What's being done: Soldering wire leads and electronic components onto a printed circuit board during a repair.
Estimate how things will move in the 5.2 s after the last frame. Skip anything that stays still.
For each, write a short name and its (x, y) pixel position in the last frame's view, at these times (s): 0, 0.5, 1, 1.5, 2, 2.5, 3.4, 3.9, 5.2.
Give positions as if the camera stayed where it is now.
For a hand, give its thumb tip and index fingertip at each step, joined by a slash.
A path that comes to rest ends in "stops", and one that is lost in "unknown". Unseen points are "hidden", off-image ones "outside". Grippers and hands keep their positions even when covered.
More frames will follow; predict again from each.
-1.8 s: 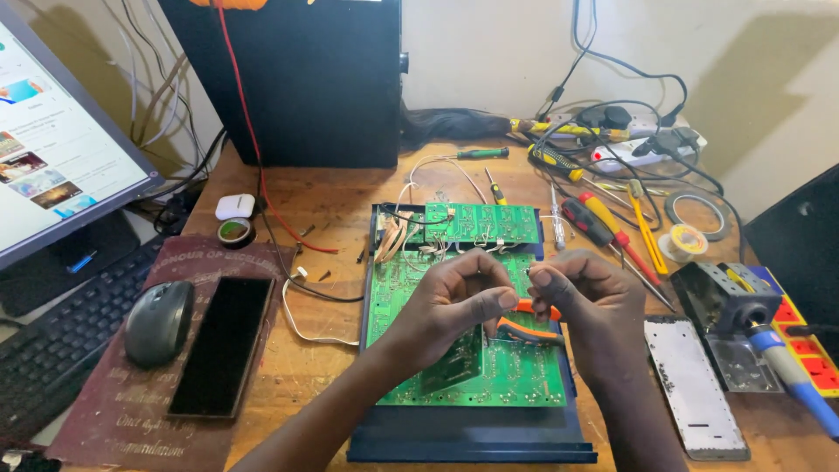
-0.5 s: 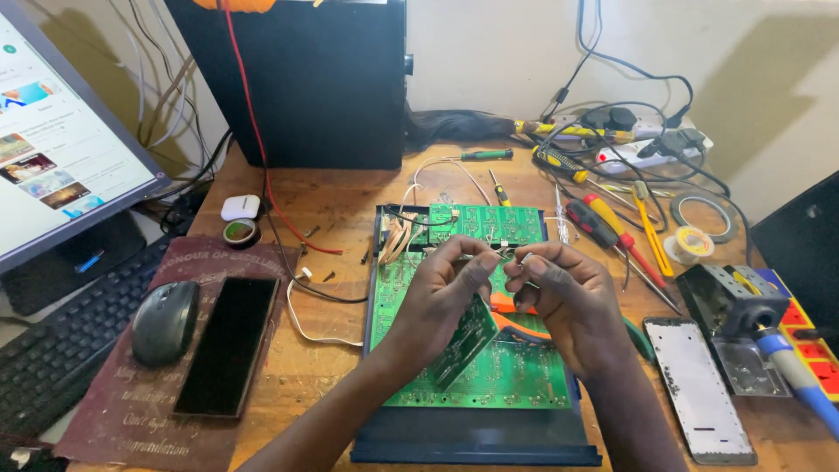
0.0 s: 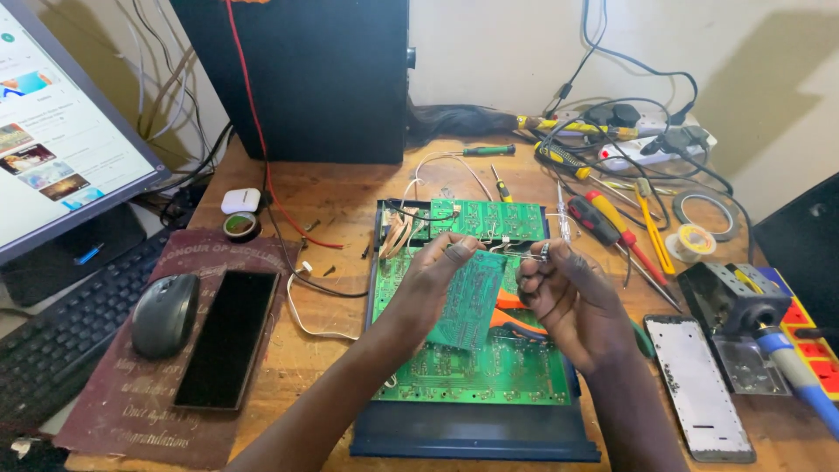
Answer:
small green circuit board: (468, 300) (469, 290) (508, 294) (501, 293) (485, 290) (477, 290) stops
small capacitor with wire leads: (541, 253) (519, 256) (518, 247) (538, 247) (513, 246) (500, 246) (500, 244) (500, 245) (499, 255)
left hand: (474, 235)/(488, 249) (464, 260)/(475, 256) (503, 298)/(500, 263) (519, 285)/(485, 244) (503, 271)/(489, 254) (500, 269)/(485, 249) (496, 267)/(483, 251) stops
right hand: (559, 251)/(531, 247) (533, 260)/(535, 247) (543, 252)/(525, 239) (556, 248)/(545, 231) (517, 261)/(524, 245) (510, 254)/(509, 242) (508, 250)/(506, 240) (510, 250)/(506, 239) (508, 261)/(498, 246)

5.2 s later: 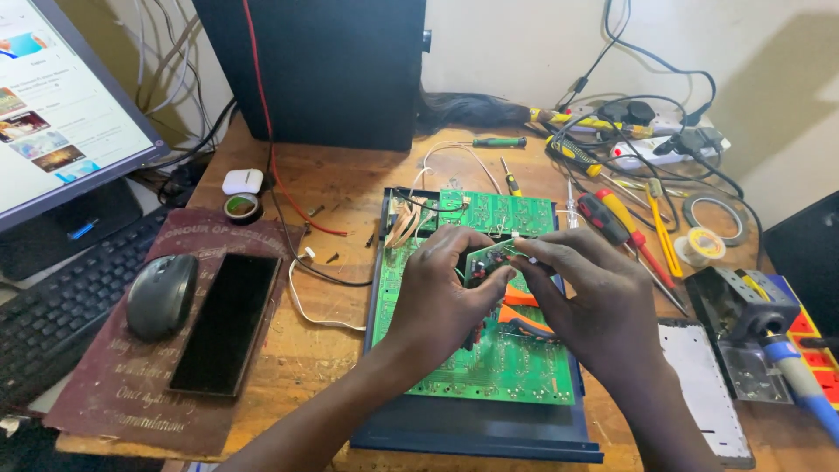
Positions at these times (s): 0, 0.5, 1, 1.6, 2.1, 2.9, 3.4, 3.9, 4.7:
small green circuit board: (488, 282) (487, 287) (489, 284) (490, 281) (499, 279) (502, 274) (507, 274) (508, 274) (513, 280)
left hand: (507, 270)/(496, 251) (507, 266)/(493, 248) (508, 268)/(495, 251) (508, 271)/(495, 252) (519, 279)/(505, 256) (518, 278)/(507, 254) (521, 279)/(514, 253) (522, 283)/(516, 252) (530, 295)/(524, 238)
right hand: (523, 258)/(514, 242) (524, 257)/(513, 242) (522, 252)/(521, 236) (520, 255)/(526, 243) (532, 255)/(544, 232) (527, 251)/(542, 236) (542, 248)/(556, 243) (547, 247)/(558, 236) (542, 248)/(571, 239)

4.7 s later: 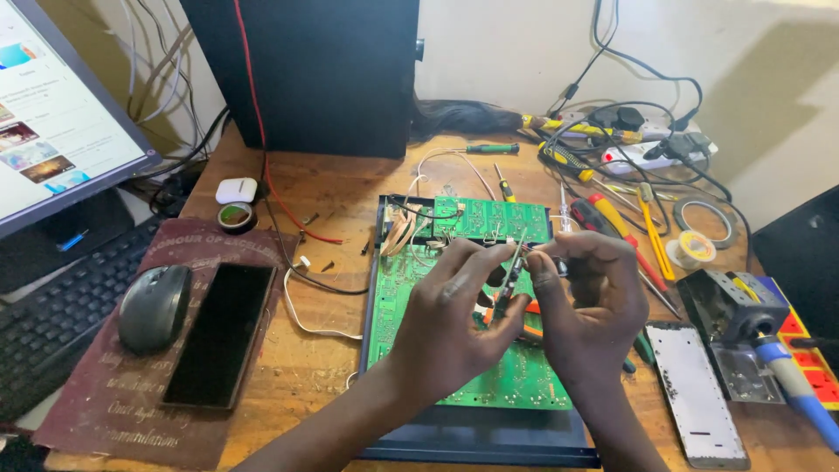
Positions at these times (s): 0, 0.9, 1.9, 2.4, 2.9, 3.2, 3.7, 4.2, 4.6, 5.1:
small green circuit board: (507, 286) (513, 290) (514, 289) (512, 286) (507, 283) (509, 285) (508, 285) (513, 286) (525, 301) (522, 312)
left hand: (524, 301)/(517, 245) (547, 338)/(525, 242) (547, 328)/(522, 255) (546, 321)/(524, 254) (542, 316)/(520, 244) (545, 317)/(523, 247) (541, 317)/(523, 250) (537, 317)/(519, 253) (523, 315)/(513, 253) (508, 304)/(517, 254)
right hand: (536, 254)/(563, 245) (547, 264)/(580, 249) (545, 263)/(556, 241) (547, 265)/(540, 240) (544, 266)/(533, 239) (543, 266)/(535, 242) (543, 272)/(539, 236) (552, 273)/(552, 242) (568, 269)/(563, 244) (567, 273)/(563, 246)

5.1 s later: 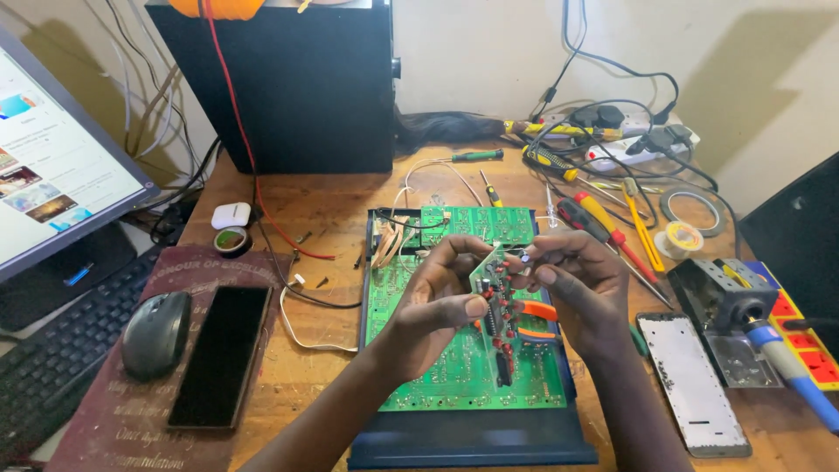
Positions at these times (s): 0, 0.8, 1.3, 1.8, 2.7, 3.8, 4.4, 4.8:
small green circuit board: (494, 312) (498, 318) (497, 321) (498, 322) (491, 296) (475, 282) stops
left hand: (478, 305)/(489, 257) (478, 301)/(492, 259) (478, 298)/(492, 259) (478, 294)/(494, 260) (520, 313)/(492, 256) (488, 284)/(473, 229) (490, 282)/(487, 235) (487, 284)/(488, 242)
right hand: (540, 272)/(535, 246) (538, 279)/(536, 246) (542, 275)/(535, 242) (534, 281)/(534, 251) (534, 263)/(503, 239) (508, 278)/(509, 251) (499, 288)/(500, 256) (499, 280)/(498, 266)

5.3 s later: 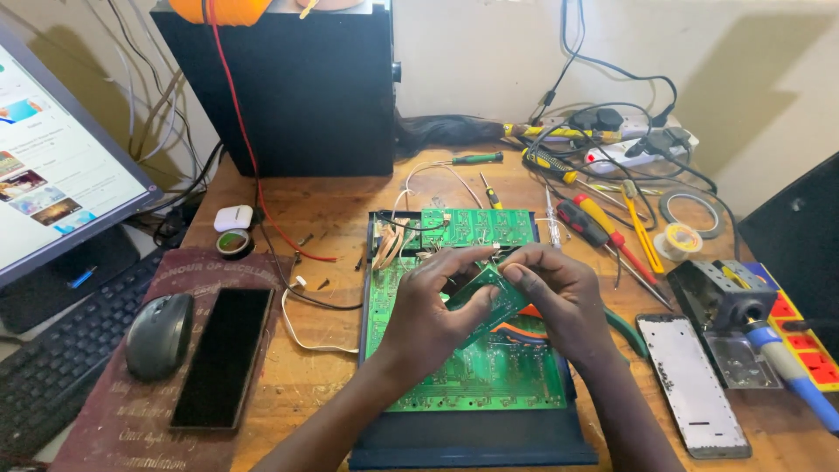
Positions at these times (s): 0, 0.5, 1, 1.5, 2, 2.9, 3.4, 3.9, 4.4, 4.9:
left hand: (494, 289)/(494, 247) (497, 285)/(491, 242) (497, 298)/(498, 246) (484, 289)/(485, 247) (483, 280)/(477, 245) (485, 280)/(478, 262) (521, 321)/(478, 253) (518, 339)/(476, 249) (512, 354)/(480, 250) (510, 355)/(476, 248)
right hand: (511, 270)/(502, 270) (504, 284)/(502, 263) (502, 284)/(508, 260) (537, 277)/(539, 251) (615, 306)/(612, 290) (599, 352)/(599, 343) (507, 346)/(514, 338) (503, 347)/(519, 346) (501, 347)/(517, 343) (499, 350)/(512, 342)

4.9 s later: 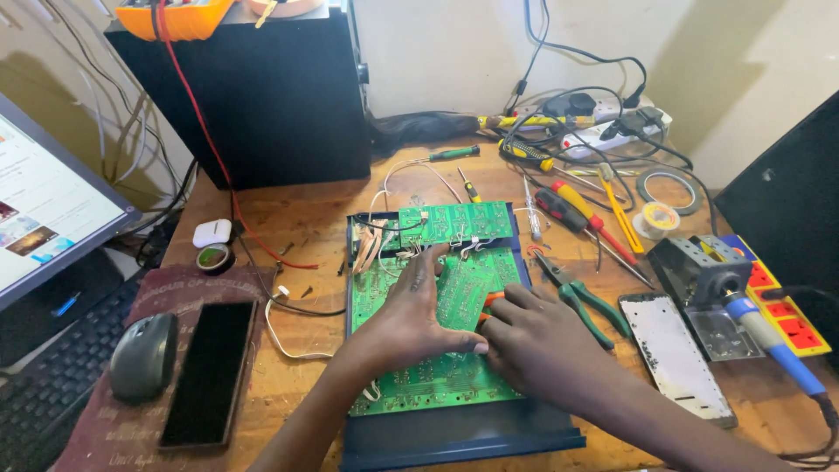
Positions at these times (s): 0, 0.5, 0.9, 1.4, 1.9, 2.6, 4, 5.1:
small green circuit board: (460, 298) (459, 301) (459, 315) stops
blue-handled soldering iron: (758, 330) (758, 330) (758, 330) (758, 330) (758, 330) (820, 371) (562, 270) (560, 269)
short piece of solder wire: hidden hidden (525, 307) (527, 292) (504, 258) (463, 250) (441, 260) (443, 259)
left hand: (487, 350)/(450, 245) (489, 332)/(441, 241) (518, 322)/(526, 299) (513, 289)/(511, 294) (495, 261)/(491, 268) (448, 249)/(448, 252) (426, 259)/(421, 260) (426, 260)/(423, 261)
right hand: (480, 344)/(492, 335) (488, 342)/(502, 341) (531, 323)/(535, 330) (539, 288)/(548, 285) (784, 337)/(756, 329) (827, 353)/(836, 368) (534, 263)/(536, 256) (531, 263)/(532, 254)

